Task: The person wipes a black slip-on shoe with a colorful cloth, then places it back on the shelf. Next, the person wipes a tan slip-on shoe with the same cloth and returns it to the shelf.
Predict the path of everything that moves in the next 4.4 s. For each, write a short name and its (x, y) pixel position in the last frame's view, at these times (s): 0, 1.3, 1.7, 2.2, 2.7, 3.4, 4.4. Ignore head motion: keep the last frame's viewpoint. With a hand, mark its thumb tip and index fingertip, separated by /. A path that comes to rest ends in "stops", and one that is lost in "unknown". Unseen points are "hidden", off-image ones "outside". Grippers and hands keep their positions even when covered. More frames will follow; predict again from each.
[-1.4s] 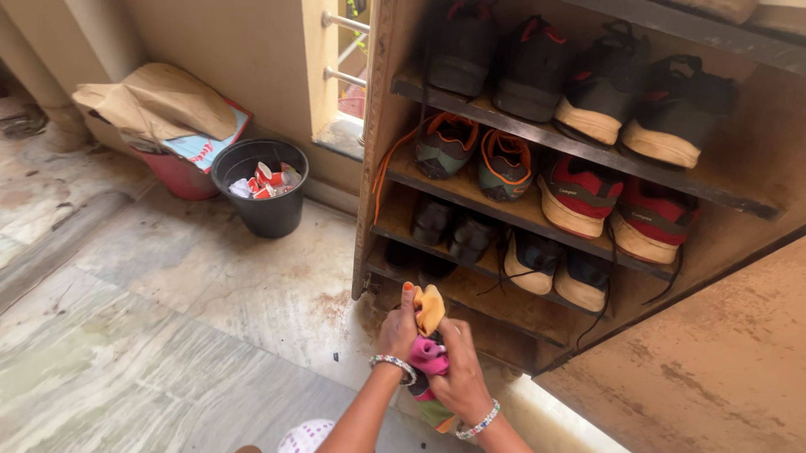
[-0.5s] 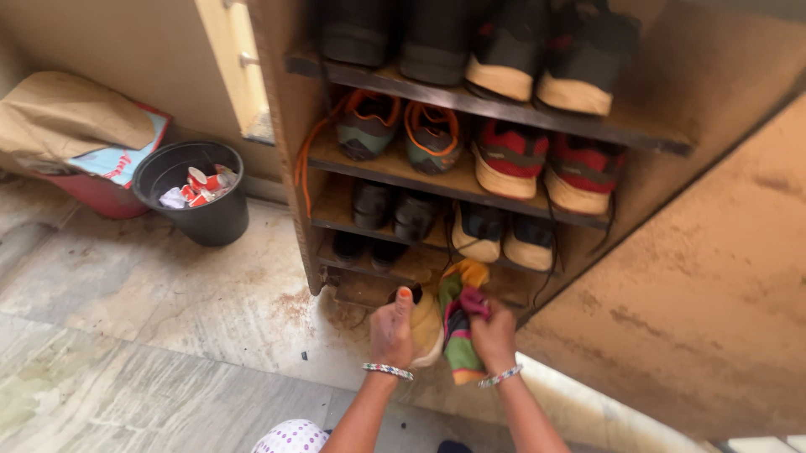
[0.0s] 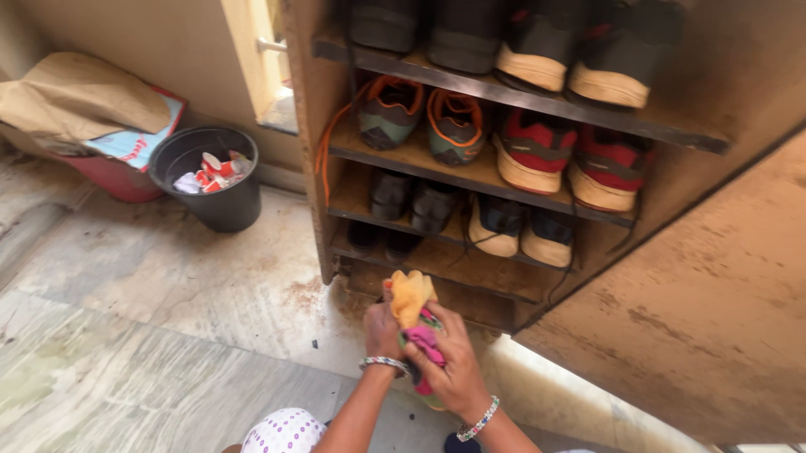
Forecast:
colorful cloth: (417, 327) (448, 311) (427, 324) (433, 325) (461, 320) (435, 321) (470, 330)
tan slip-on shoe: (405, 342) (408, 315) (407, 327) (406, 316) (422, 303) (400, 290) (422, 301)
left hand: (389, 292)/(413, 309) (389, 279)/(397, 316) (401, 284)/(415, 320) (404, 289)/(418, 325) (398, 295)/(401, 325) (410, 292)/(417, 324) (474, 337)/(451, 346)
right hand: (407, 354)/(410, 323) (444, 308)/(455, 288) (421, 332)/(422, 311) (429, 318)/(432, 305) (458, 303)/(462, 297) (433, 316)/(439, 298) (454, 319)/(467, 323)

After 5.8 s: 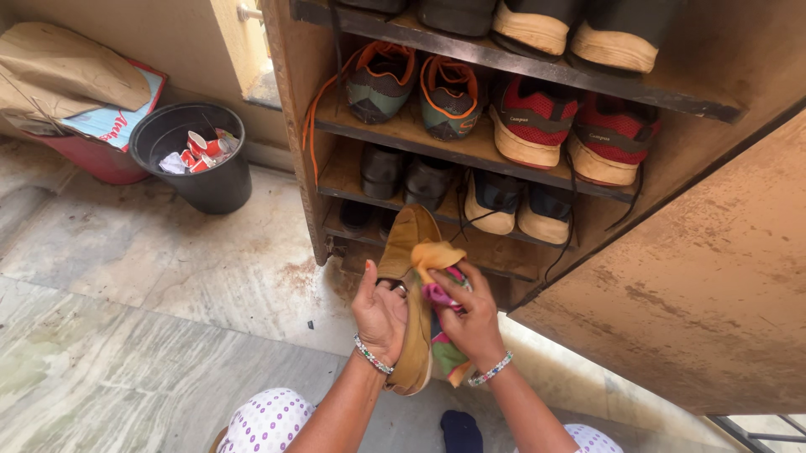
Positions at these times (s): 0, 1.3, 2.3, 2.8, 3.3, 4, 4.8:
colorful cloth: (440, 289) (430, 288) (425, 292) (458, 278) (480, 274) (424, 289) (489, 274)
tan slip-on shoe: (411, 299) (408, 304) (395, 305) (403, 305) (407, 296) (397, 302) (409, 288)
left hand: (368, 263)/(408, 256) (386, 262)/(422, 261) (392, 262)/(423, 270) (405, 263)/(419, 291) (394, 259)/(414, 289) (387, 258)/(416, 275) (380, 256)/(407, 269)
right hand: (446, 304)/(435, 272) (438, 309)/(425, 276) (431, 315)/(411, 283) (465, 289)/(456, 254) (476, 275)/(486, 248) (436, 314)/(416, 275) (489, 278)/(511, 244)

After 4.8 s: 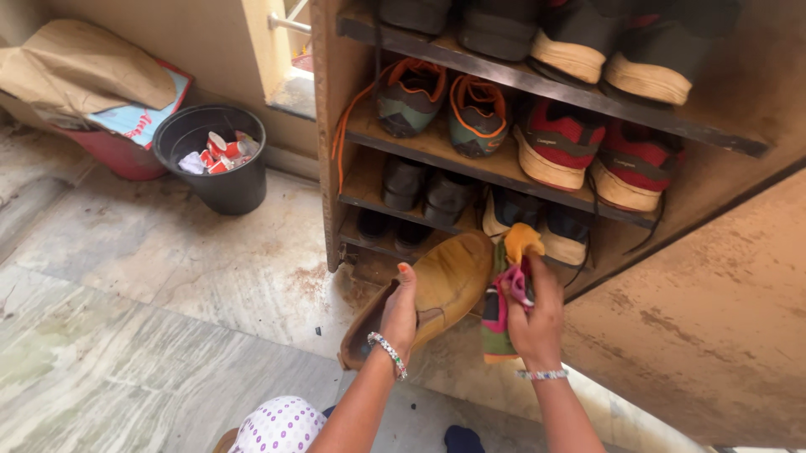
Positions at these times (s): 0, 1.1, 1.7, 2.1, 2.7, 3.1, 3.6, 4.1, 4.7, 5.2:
colorful cloth: (508, 287) (486, 297) (431, 333) (456, 317) (505, 306) (433, 323) (454, 314) (475, 300) (431, 306) (450, 291)
tan slip-on shoe: (426, 297) (412, 321) (419, 316) (412, 322) (424, 320) (414, 325) (407, 333) (412, 325) (423, 301) (413, 306)
left hand: (400, 263)/(423, 277) (407, 281)/(403, 324) (404, 286)/(438, 297) (404, 286)/(430, 306) (409, 284)/(436, 301) (413, 287)/(438, 294) (416, 282)/(434, 308) (410, 278)/(422, 292) (405, 274)/(440, 275) (408, 273)/(430, 273)
right hand: (507, 290)/(531, 258) (498, 314)/(493, 276) (446, 360)/(430, 318) (473, 338)/(457, 295) (510, 310)/(515, 277) (448, 349)/(434, 305) (468, 332)/(456, 289) (486, 321)/(480, 279) (437, 336)/(426, 292) (464, 318)/(452, 272)

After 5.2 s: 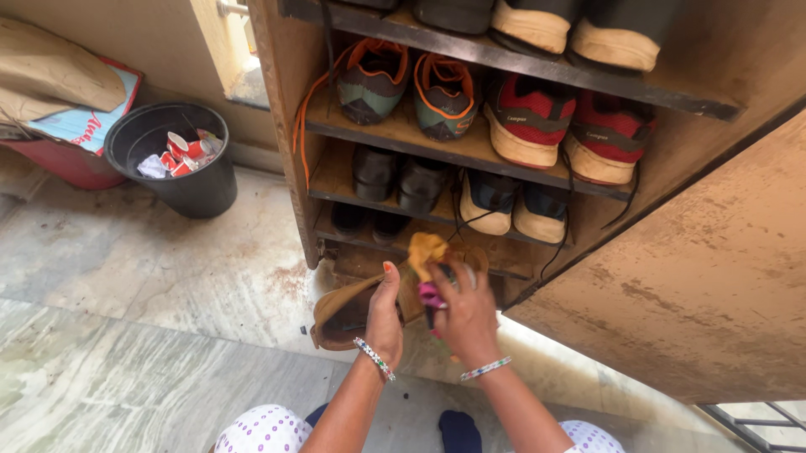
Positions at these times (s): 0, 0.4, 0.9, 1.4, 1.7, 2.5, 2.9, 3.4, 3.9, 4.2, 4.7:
colorful cloth: (429, 281) (465, 274) (406, 296) (429, 283) (451, 277) (414, 287) (433, 279) (478, 279) (480, 279) (458, 305) (445, 313)
tan slip-on shoe: (393, 299) (390, 296) (383, 295) (386, 294) (390, 294) (377, 297) (391, 297) (402, 297) (392, 264) (382, 270) (387, 278)
left hand: (385, 266)/(409, 265) (377, 261)/(409, 263) (383, 257)/(418, 263) (385, 256)/(407, 258) (384, 257)/(399, 263) (390, 253)/(419, 251) (407, 252)/(425, 263) (396, 245)/(400, 265) (384, 222)/(369, 247) (396, 240)/(374, 245) (405, 239)/(408, 259)
right hand: (445, 307)/(430, 262) (471, 291)/(472, 251) (420, 323)/(400, 277) (444, 302)/(431, 259) (462, 292)/(456, 251) (425, 309)/(413, 263) (447, 297)/(438, 254) (476, 274)/(486, 243) (474, 264)/(485, 233) (450, 309)/(447, 273) (441, 308)/(430, 284)

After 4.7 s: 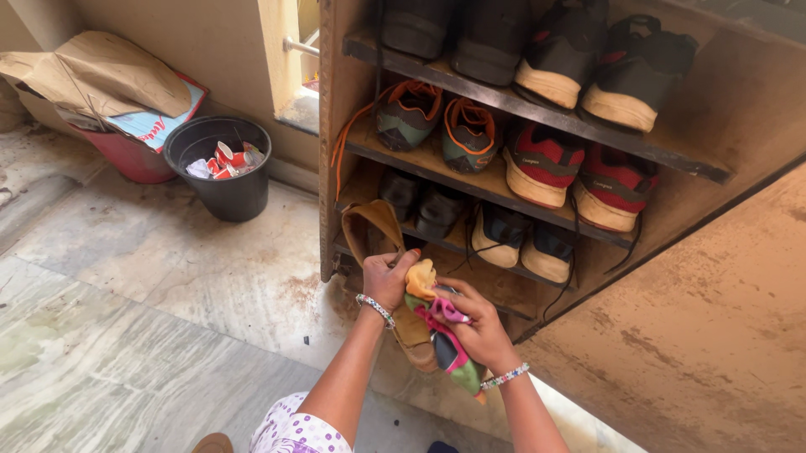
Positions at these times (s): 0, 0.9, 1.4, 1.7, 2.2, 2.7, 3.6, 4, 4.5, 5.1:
colorful cloth: (441, 321) (430, 320) (450, 300) (444, 309) (419, 326) (446, 296) (421, 323) (437, 310) (451, 309) (452, 295)
tan slip-on shoe: (393, 284) (395, 294) (417, 310) (401, 294) (393, 288) (409, 306) (395, 296) (407, 314) (401, 323) (411, 326)
left hand: (414, 251)/(414, 271) (399, 237)/(397, 277) (416, 250)/(409, 289) (396, 237)/(385, 278) (389, 235)/(383, 276) (395, 248)/(401, 285) (387, 242)/(386, 281) (402, 254)/(417, 290) (421, 283)/(408, 285) (428, 303)/(414, 315)
right hand: (438, 317)/(431, 293) (425, 334)/(424, 296) (438, 293)/(443, 269) (443, 311)/(448, 277) (418, 335)/(418, 303) (445, 293)/(449, 273) (415, 332)/(418, 302) (430, 314)/(434, 286) (452, 291)/(455, 284) (456, 301)/(456, 270)

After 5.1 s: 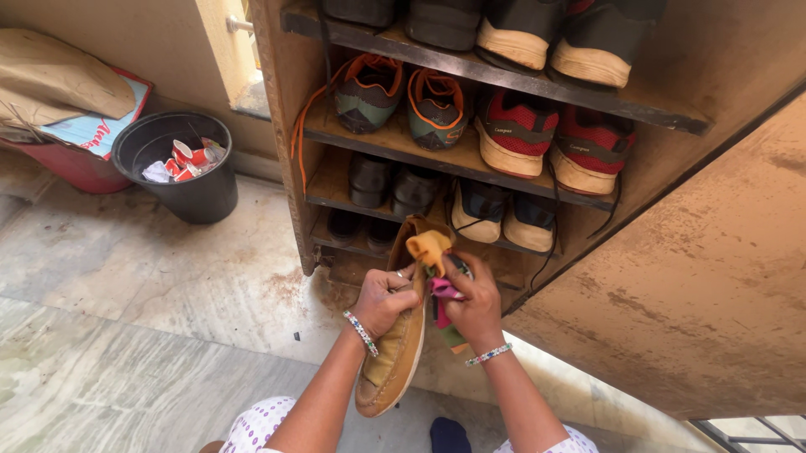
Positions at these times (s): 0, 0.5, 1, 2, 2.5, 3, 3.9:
colorful cloth: (440, 282) (456, 283) (432, 292) (411, 306) (441, 286) (444, 283) (449, 304)
tan slip-on shoe: (401, 320) (395, 314) (402, 313) (392, 305) (393, 319) (403, 284) (348, 328)
left hand: (415, 294)/(402, 308) (408, 291)/(405, 301) (410, 288)/(416, 290) (377, 243)/(406, 261) (396, 249)/(411, 276) (371, 240)/(413, 254) (406, 275)/(367, 282)
right hand: (445, 287)/(441, 256) (457, 282)/(460, 258) (437, 299)/(427, 269) (411, 318)/(399, 285) (443, 281)/(446, 259) (438, 290)/(451, 255) (484, 268)/(488, 291)

